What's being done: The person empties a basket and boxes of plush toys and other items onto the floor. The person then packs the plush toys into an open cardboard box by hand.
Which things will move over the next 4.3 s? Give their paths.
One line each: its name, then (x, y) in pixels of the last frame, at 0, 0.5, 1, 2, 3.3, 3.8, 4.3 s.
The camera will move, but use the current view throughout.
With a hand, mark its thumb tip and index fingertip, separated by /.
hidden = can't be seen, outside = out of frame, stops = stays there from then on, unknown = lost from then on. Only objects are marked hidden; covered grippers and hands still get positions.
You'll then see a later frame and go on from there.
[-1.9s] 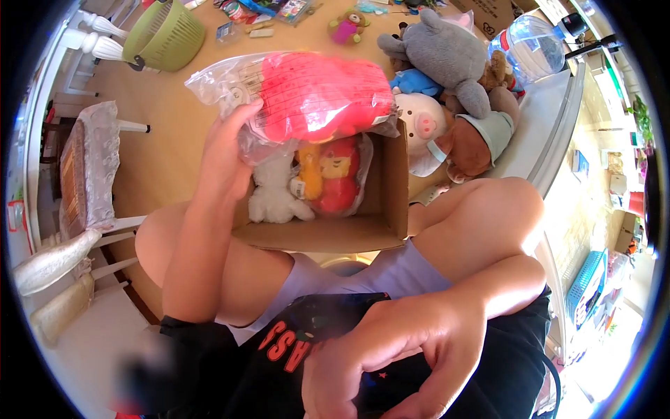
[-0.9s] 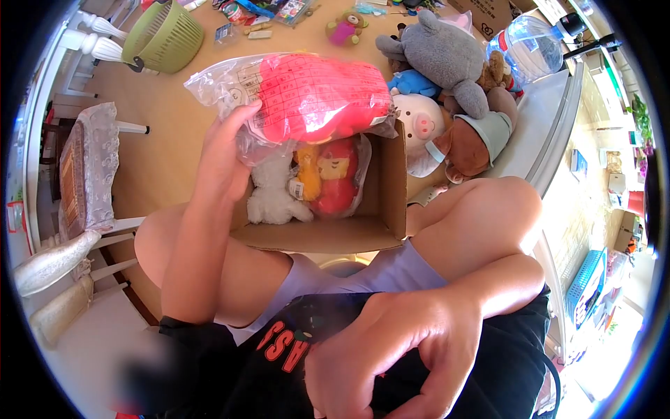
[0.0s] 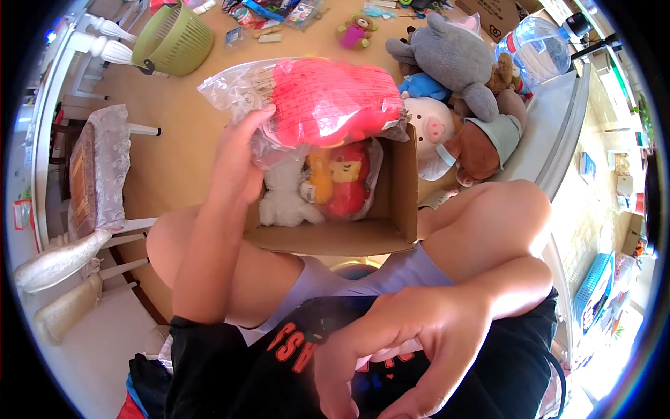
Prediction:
red plush doll in clear plastic bag: (326, 103) (326, 103) (326, 103) (324, 106) (297, 114) (382, 136) (361, 175)
red plush doll in clear plastic bag: (348, 180) (348, 180) (348, 180) (348, 180) (348, 180) (338, 197) (322, 173)
left hand: (269, 108)/(279, 102) (270, 108)/(278, 102) (266, 103)/(281, 101) (269, 109)/(282, 105) (227, 117)/(235, 112) (337, 182)/(333, 162) (333, 193)/(335, 171)
right hand: outside/(339, 417) outside outside (381, 244)/(365, 170) (321, 162)/(321, 64) (377, 113)/(400, 75) (361, 163)/(382, 141)

